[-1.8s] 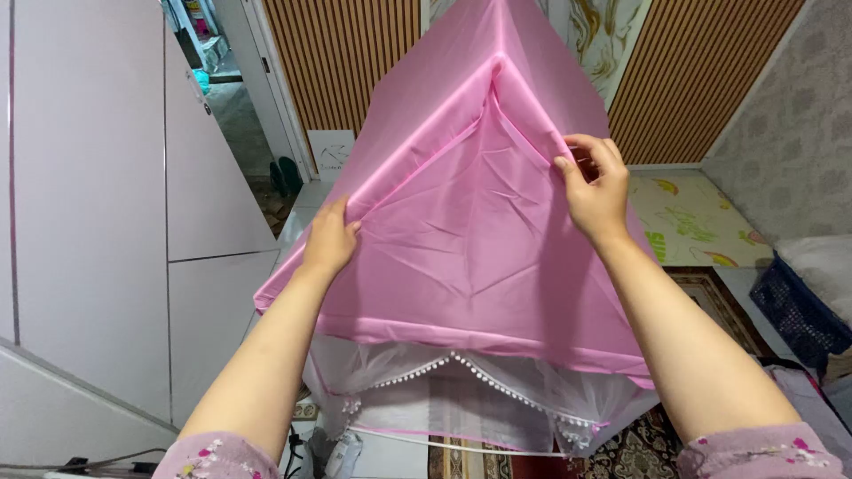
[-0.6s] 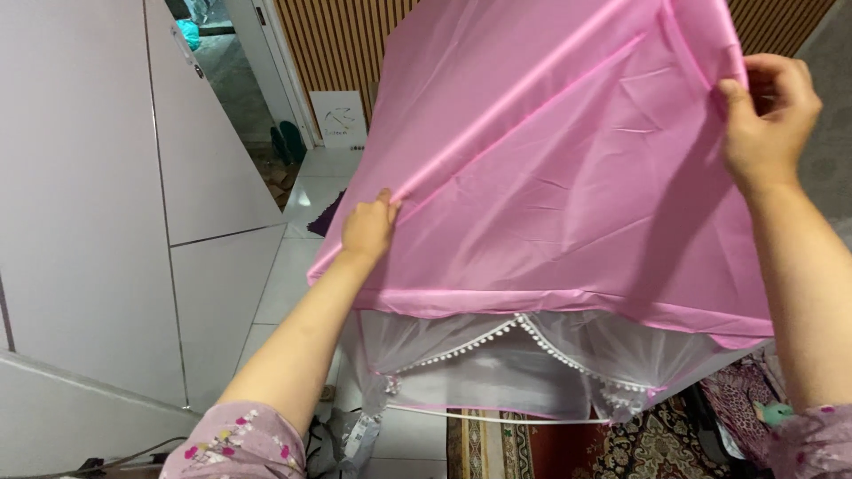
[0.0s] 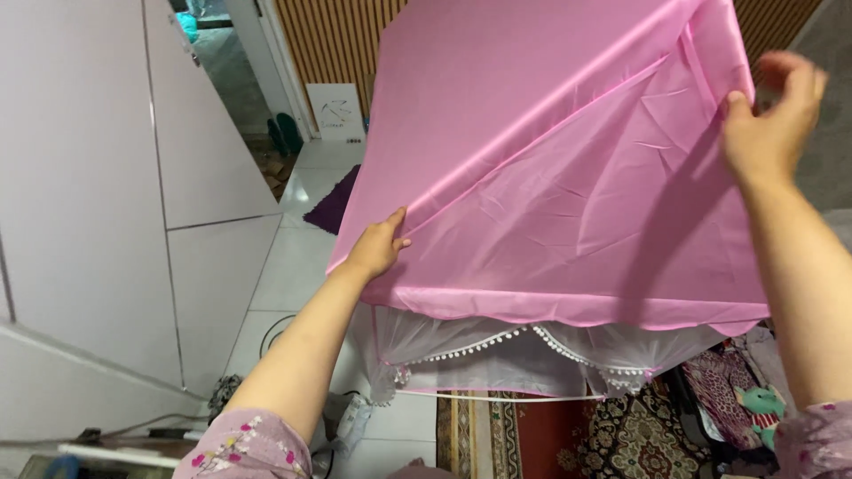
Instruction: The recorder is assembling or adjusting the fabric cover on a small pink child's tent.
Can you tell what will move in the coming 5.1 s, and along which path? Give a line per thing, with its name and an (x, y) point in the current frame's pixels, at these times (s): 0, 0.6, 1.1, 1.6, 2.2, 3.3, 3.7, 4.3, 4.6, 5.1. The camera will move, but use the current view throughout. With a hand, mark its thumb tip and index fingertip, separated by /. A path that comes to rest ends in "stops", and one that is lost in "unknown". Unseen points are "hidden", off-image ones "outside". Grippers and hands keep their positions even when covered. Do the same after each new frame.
pink child's play tent: (559, 186) (565, 205) (495, 186) (472, 202) (476, 202) (485, 199) (486, 197) (483, 195) (479, 197) (484, 192)
left hand: (406, 241)/(402, 205) (334, 274)/(315, 233) (272, 251)/(255, 213) (264, 239)/(254, 204) (223, 247)/(211, 215) (237, 234)/(230, 200) (227, 226)/(221, 194) (220, 217)/(212, 182) (207, 224)/(200, 190) (267, 204)/(261, 171)
right hand: (739, 98)/(764, 69) (478, 185)/(461, 150) (429, 152)/(431, 131) (421, 175)/(439, 165) (442, 172)/(459, 171) (457, 164)/(474, 173) (463, 159)/(480, 170) (469, 158)/(481, 166) (467, 161)/(479, 168) (456, 156)/(472, 170)

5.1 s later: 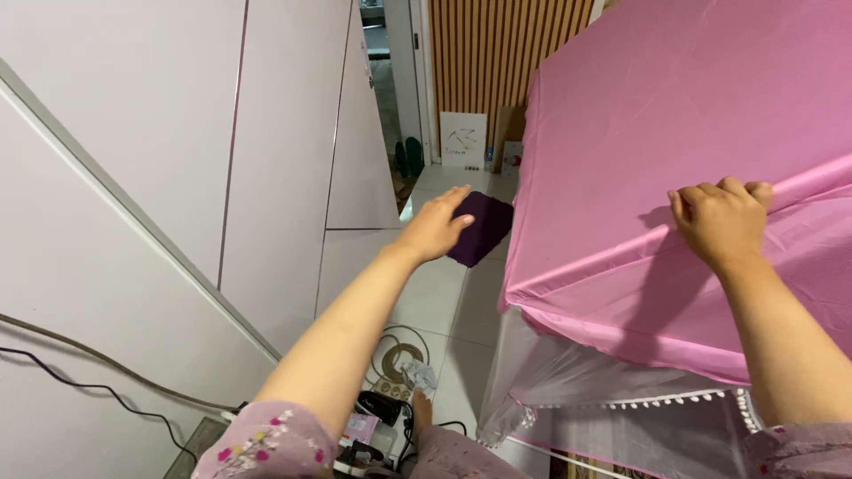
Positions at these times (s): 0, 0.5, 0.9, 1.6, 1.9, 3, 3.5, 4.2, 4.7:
pink child's play tent: (706, 237) (735, 240) (759, 231) outside outside outside outside outside outside
left hand: (468, 219)/(466, 185) (525, 225)/(525, 193) (563, 238)/(562, 206) (701, 239)/(696, 197) (686, 227)/(687, 198) (674, 249)/(680, 234) (766, 323)/(778, 306) (763, 447)/(791, 431) (771, 458)/(796, 441)
right hand: (673, 192)/(690, 210) (666, 199)/(677, 203) (647, 215)/(650, 213) outside outside outside outside outside outside

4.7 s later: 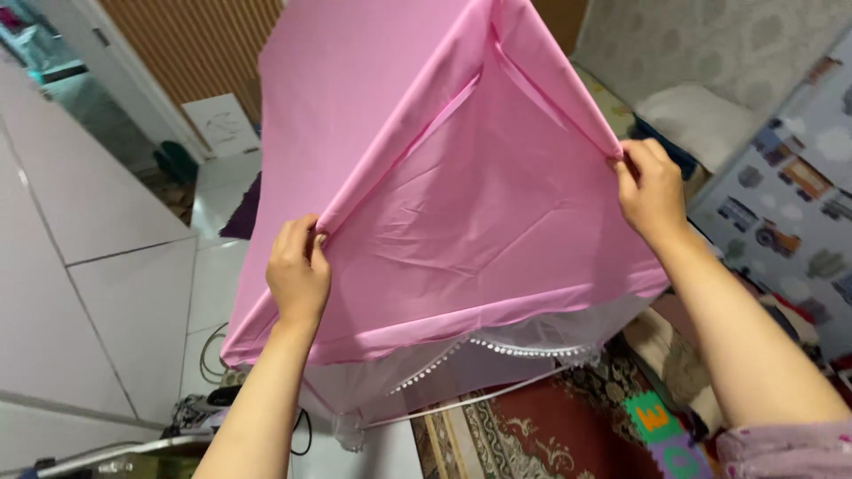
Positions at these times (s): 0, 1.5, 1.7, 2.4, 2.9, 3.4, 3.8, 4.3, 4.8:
pink child's play tent: (439, 193) (534, 232) (537, 254) (546, 299) (558, 327) (575, 341) (568, 329) (495, 295) (506, 298)
left hand: (318, 238)/(315, 221) (337, 318)/(344, 289) (334, 353)/(339, 327) (351, 417)/(350, 394) outside/(353, 452) outside outside outside/(238, 475) outside/(272, 470)
right hand: (613, 158)/(613, 149) (701, 183)/(698, 173) (728, 218)/(720, 202) (769, 282)/(762, 262) (820, 321)/(807, 298) (851, 379)/(850, 353) (839, 362)/(846, 340) (767, 395)/(772, 373) (740, 373)/(743, 345)

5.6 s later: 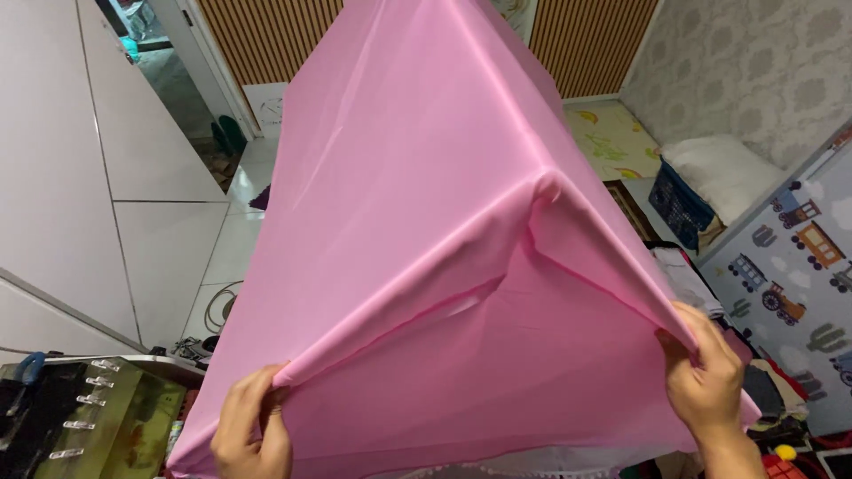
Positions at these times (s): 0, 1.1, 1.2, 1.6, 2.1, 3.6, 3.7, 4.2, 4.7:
pink child's play tent: (459, 266) (409, 241) (409, 231) (396, 212) (386, 186) (407, 155) (409, 149) (414, 127) (445, 121)
left hand: (278, 392)/(278, 364) (216, 355)/(213, 344) (220, 349)/(218, 339) (213, 341)/(211, 335) (211, 309)/(206, 307) (272, 298)/(270, 289) (276, 295)/(275, 287) (322, 225)/(317, 224) (373, 210)/(367, 204)
right hand: (661, 327)/(667, 304) (564, 273)/(563, 262) (563, 262)/(561, 253) (537, 237)/(533, 227) (525, 202)/(523, 193) (518, 144)/(517, 135) (515, 142)/(514, 135) (511, 117)/(505, 108) (519, 96)/(517, 91)

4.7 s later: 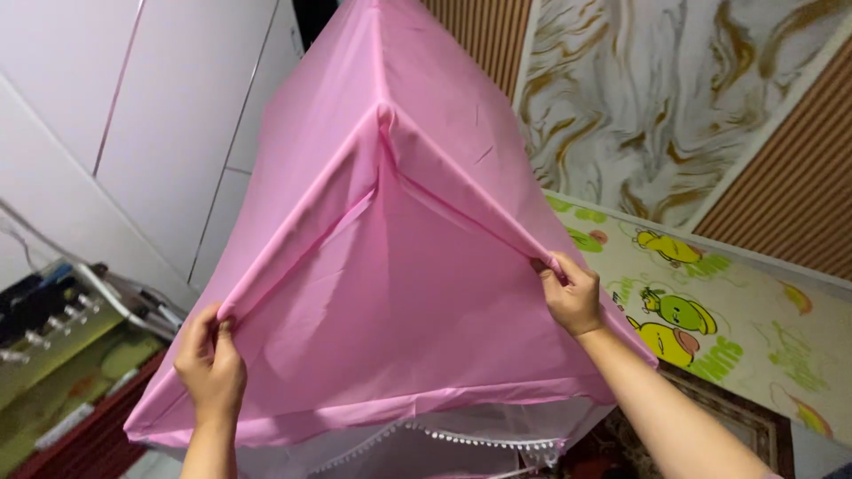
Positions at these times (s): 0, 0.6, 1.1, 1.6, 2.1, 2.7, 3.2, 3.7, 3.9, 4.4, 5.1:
pink child's play tent: (393, 253) (410, 262) (421, 241) (447, 225) (500, 204) (510, 182) (511, 175) (557, 161) (577, 157) (593, 151) (605, 130)
left hand: (227, 317)/(225, 308) (260, 346)/(258, 332) (313, 343)/(307, 326) (353, 330)/(349, 319) (434, 298)/(433, 281) (451, 265)/(453, 254) (444, 264)/(446, 257) (475, 288)/(475, 282) (509, 267)/(511, 267) (557, 239)/(556, 232) (587, 222)/(589, 214)
right hand: (539, 262)/(540, 253) (552, 244)/(555, 241) (574, 226)/(571, 217) (596, 215)/(591, 203) (615, 180)/(614, 173) (624, 167)/(620, 157) (613, 169)/(616, 158) (644, 148)/(643, 142) (651, 140)/(650, 136) (653, 133)/(652, 131) (657, 120)/(655, 117)

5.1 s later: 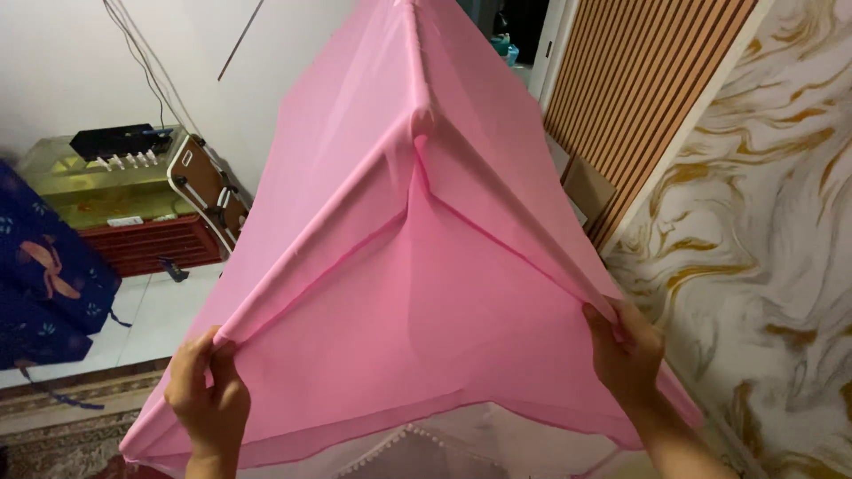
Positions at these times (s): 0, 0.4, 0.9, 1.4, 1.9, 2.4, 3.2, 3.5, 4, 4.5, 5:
pink child's play tent: (413, 259) (481, 273) (531, 303) (554, 337) (569, 362) (611, 334) (705, 353) (721, 359) (723, 369) (728, 407) (768, 444)
left hand: (222, 341)/(217, 333) (295, 368)/(291, 361) (359, 419)/(351, 412) (388, 471)/(383, 460) (397, 471)/(388, 454) (483, 463)/(477, 446) outside outside outside outside outside
right hand: (590, 308)/(595, 302) (651, 305)/(653, 301) (708, 323)/(712, 319) (737, 344)/(739, 343) (739, 342)/(740, 342) (773, 315)/(766, 310) (834, 314)/(850, 329) (848, 318)/(844, 320) (851, 336)/(849, 336) outside outside

